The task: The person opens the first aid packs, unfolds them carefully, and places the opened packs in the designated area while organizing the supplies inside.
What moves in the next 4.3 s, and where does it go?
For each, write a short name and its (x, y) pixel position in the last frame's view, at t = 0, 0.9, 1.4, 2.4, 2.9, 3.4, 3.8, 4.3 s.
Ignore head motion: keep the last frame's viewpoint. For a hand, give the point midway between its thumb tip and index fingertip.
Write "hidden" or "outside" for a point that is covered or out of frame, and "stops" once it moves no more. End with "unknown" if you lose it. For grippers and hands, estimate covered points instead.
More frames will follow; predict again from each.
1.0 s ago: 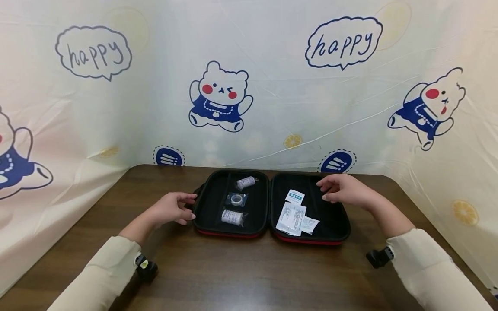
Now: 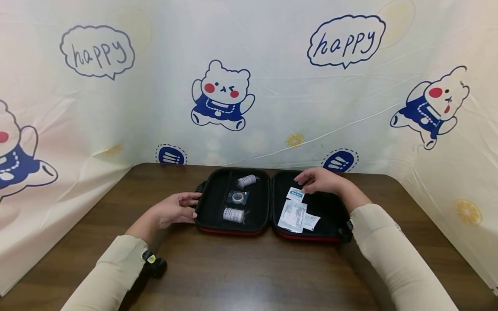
small white packet with blue label: (296, 194) (295, 196) (296, 195) (306, 186) (318, 183) (322, 185) (315, 187) (307, 187)
right hand: (293, 186) (289, 193) (291, 196) (304, 184) (317, 179) (321, 182) (315, 184) (309, 184)

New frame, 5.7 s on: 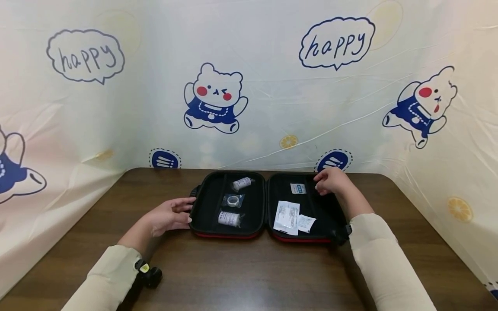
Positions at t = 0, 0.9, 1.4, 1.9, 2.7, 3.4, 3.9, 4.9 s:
small white square sachet: (305, 224) (305, 224) (305, 224) (305, 223) (312, 212) (320, 196) (320, 192) (312, 198)
right hand: (309, 185) (304, 204) (303, 219) (301, 220) (309, 208) (317, 192) (317, 189) (309, 195)

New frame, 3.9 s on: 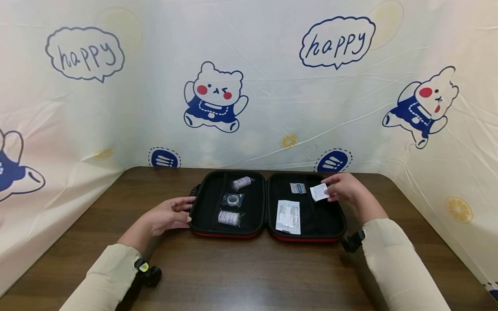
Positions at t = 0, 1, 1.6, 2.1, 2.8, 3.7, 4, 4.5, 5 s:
small white square sachet: (320, 192) (312, 197) (307, 200) (303, 202) stops
right hand: (317, 188) (309, 195) (305, 198) (303, 201) (306, 200) (290, 187) (283, 189) (279, 201) (281, 202)

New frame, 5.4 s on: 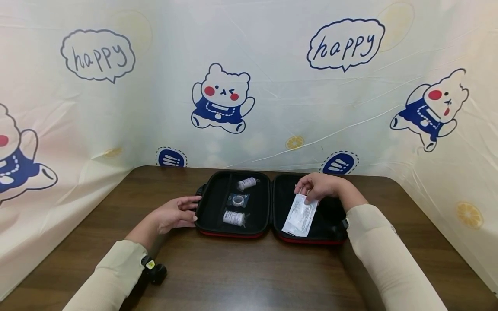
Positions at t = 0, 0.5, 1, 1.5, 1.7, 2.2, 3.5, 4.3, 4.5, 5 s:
large white rectangular dressing packet: (300, 215) (307, 213) (315, 208) (325, 208) (331, 209) (345, 211) (347, 215) (345, 216) (342, 217) (334, 219)
right hand: (295, 200) (304, 196) (316, 191) (329, 192) (337, 194) (354, 198) (353, 205) (349, 205) (347, 206) (340, 209)

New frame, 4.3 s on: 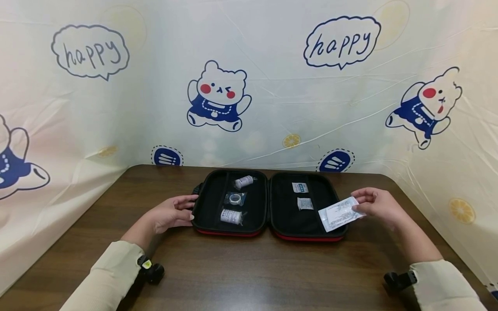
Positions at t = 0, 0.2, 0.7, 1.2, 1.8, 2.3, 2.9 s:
large white rectangular dressing packet: (342, 213) (338, 214) (331, 216) (324, 217) (318, 218) (310, 221) (304, 222)
right hand: (346, 202) (343, 204) (337, 206) (329, 206) (325, 209) (318, 214) (314, 218)

